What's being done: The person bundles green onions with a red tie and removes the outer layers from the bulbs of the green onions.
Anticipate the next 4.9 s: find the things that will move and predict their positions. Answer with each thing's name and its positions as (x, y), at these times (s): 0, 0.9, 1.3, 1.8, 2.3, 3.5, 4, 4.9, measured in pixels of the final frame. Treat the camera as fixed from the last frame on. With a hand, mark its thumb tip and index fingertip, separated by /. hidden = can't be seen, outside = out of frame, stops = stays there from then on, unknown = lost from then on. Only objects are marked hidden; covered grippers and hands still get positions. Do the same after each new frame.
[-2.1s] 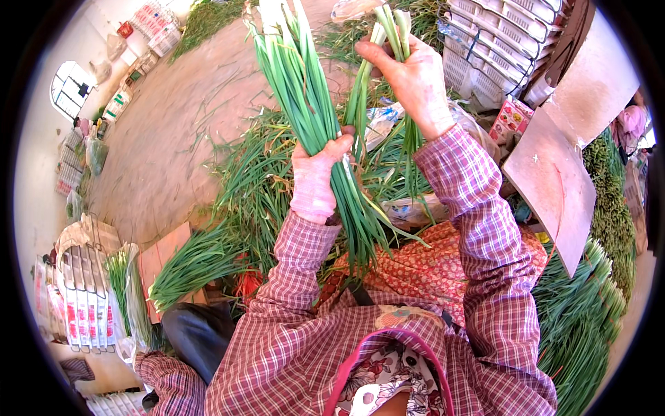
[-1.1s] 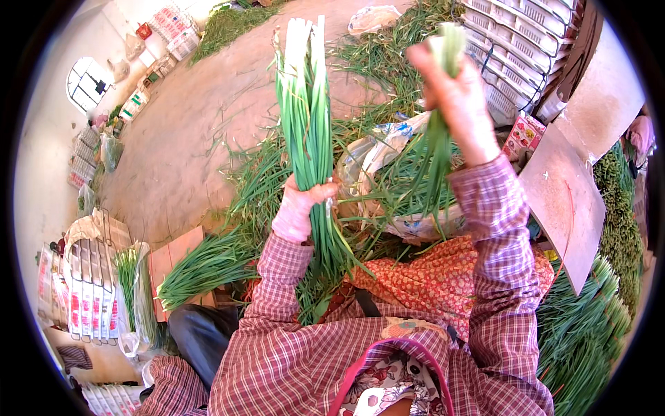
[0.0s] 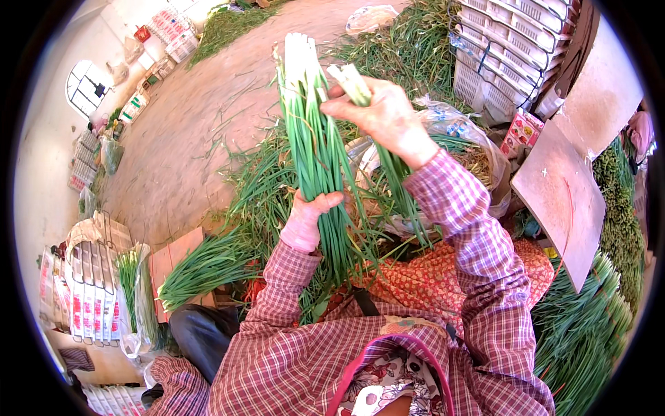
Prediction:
bunch of green onions: (316, 151) (322, 156) (314, 159) (328, 170) (334, 174) (315, 188) (324, 190) (287, 186)
bunch of peeled green onions: (389, 154) (402, 135) (460, 120) (396, 169) (413, 171) (383, 184) (398, 180) (409, 185)
left hand: (337, 196)/(337, 181) (346, 200)/(336, 181) (339, 199)/(330, 186) (334, 208)/(346, 181) (334, 190)/(348, 172) (320, 204)/(327, 186) (326, 205)/(333, 181) (292, 192)/(301, 186)
right hand: (331, 104)/(337, 96) (361, 72)/(364, 69) (447, 49)/(445, 45) (337, 125)/(337, 116) (346, 133)/(342, 122) (332, 139)/(334, 134) (360, 124)/(360, 117) (363, 133)/(361, 126)

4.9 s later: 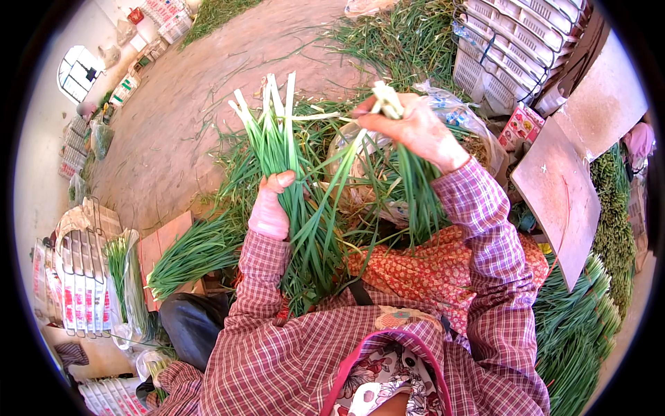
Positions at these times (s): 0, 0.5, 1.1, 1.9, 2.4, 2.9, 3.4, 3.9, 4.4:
bunch of green onions: (283, 166) (296, 163) (283, 158) (307, 153) (306, 157) (310, 155) (277, 183) (299, 164) (301, 161)
bunch of peeled green onions: (414, 172) (401, 147) (466, 117) (399, 165) (388, 174) (401, 154) (445, 107) (390, 167) (415, 159)
left hand: (288, 173)/(297, 166) (302, 175)/(306, 162) (284, 168)/(295, 164) (316, 164)/(322, 154) (316, 170)/(318, 162) (325, 166)/(326, 156) (284, 197)/(296, 190) (300, 177)/(313, 166) (305, 168)/(321, 158)
right hand: (368, 114)/(366, 106) (353, 86)/(354, 81) (480, 48)/(475, 46) (347, 120)/(353, 111) (342, 118)/(354, 110) (341, 142)/(345, 123) (406, 85)/(407, 75) (363, 94)/(365, 97) (376, 95)/(385, 95)

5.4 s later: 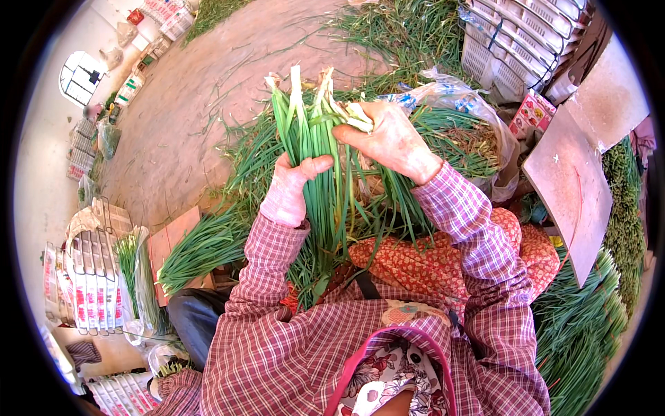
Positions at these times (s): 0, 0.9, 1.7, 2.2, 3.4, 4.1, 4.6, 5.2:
bunch of green onions: (315, 154) (294, 144) (268, 144) (304, 146) (301, 151) (278, 171) (293, 147) (245, 186)
bunch of peeled green onions: (394, 179) (406, 188) (390, 163) (381, 172) (407, 171) (440, 143) (411, 129) (418, 83)
left hand: (325, 160)/(325, 141) (307, 154)/(301, 131) (272, 147)/(283, 138) (314, 151)/(322, 138) (314, 149)/(329, 146) (293, 175)/(293, 163) (312, 158)/(310, 141) (253, 188)/(262, 168)
right hand: (338, 132)/(347, 129) (352, 158)/(364, 169) (336, 104)/(346, 100) (312, 115)/(325, 101) (347, 137)/(352, 127) (386, 90)/(400, 82) (324, 129)/(326, 125) (392, 52)/(401, 50)

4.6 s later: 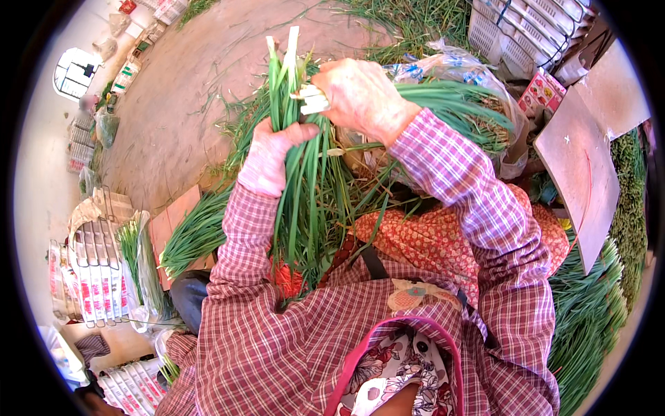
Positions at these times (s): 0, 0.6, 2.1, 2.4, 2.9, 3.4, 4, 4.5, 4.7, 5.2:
bunch of green onions: (293, 120) (244, 163) (277, 136) (304, 122) (302, 116) (335, 110) (347, 100) (262, 120) (308, 118) (368, 132)
bunch of peeled green onions: (418, 99) (423, 52) (453, 109) (389, 127) (404, 118) (400, 126) (423, 134) (429, 153) (415, 150) (433, 156)
left hand: (313, 129)/(311, 112) (251, 164)/(261, 143) (287, 129)/(283, 113) (322, 120)/(323, 106) (321, 107)/(320, 94) (366, 121)/(359, 109) (364, 89)/(362, 68) (267, 87)/(264, 74) (316, 81)/(312, 61) (381, 92)/(379, 75)
right hand: (325, 100)/(327, 95) (396, 21)/(405, 19) (386, 55)/(402, 42) (334, 59)/(335, 61) (374, 52)/(373, 51) (337, 61)/(336, 53) (367, 77)/(370, 73) (371, 103)/(381, 90) (367, 68)/(379, 62) (401, 68)/(410, 67)

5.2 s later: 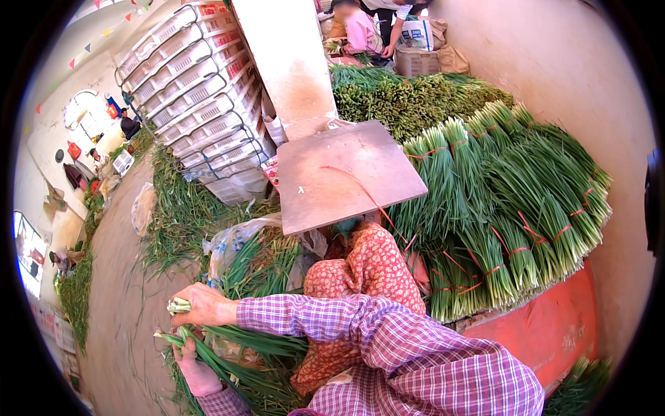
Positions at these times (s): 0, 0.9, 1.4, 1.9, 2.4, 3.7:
bunch of peeled green onions: (241, 335) (226, 292) (239, 330) (235, 329) (243, 341) (208, 296)
left hand: (188, 340)/(184, 327) (186, 348)/(186, 334) (204, 339)/(199, 316) (212, 339)/(208, 318) (188, 344)/(189, 334) (208, 367)/(202, 359)
right hand: (178, 323)/(182, 315) (187, 275)/(185, 266) (194, 332)/(195, 328) (187, 334)/(189, 326) (186, 340)/(190, 329) (152, 245)/(153, 241)

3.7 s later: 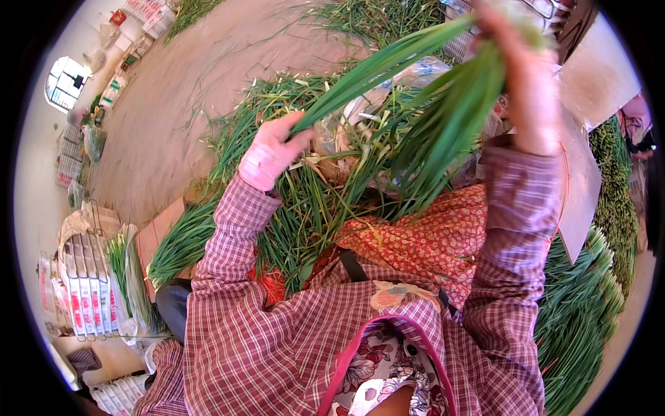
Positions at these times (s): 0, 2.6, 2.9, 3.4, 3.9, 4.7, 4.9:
bunch of peeled green onions: (462, 104) (545, 134) (519, 114) (470, 73) (382, 83) (366, 109) (367, 113)
left hand: (311, 135)/(313, 122) (242, 146)/(231, 138) (260, 90)/(262, 74) (462, 130)/(423, 35) (388, 122)/(395, 92) (369, 126)/(383, 111) (367, 131)/(385, 121)

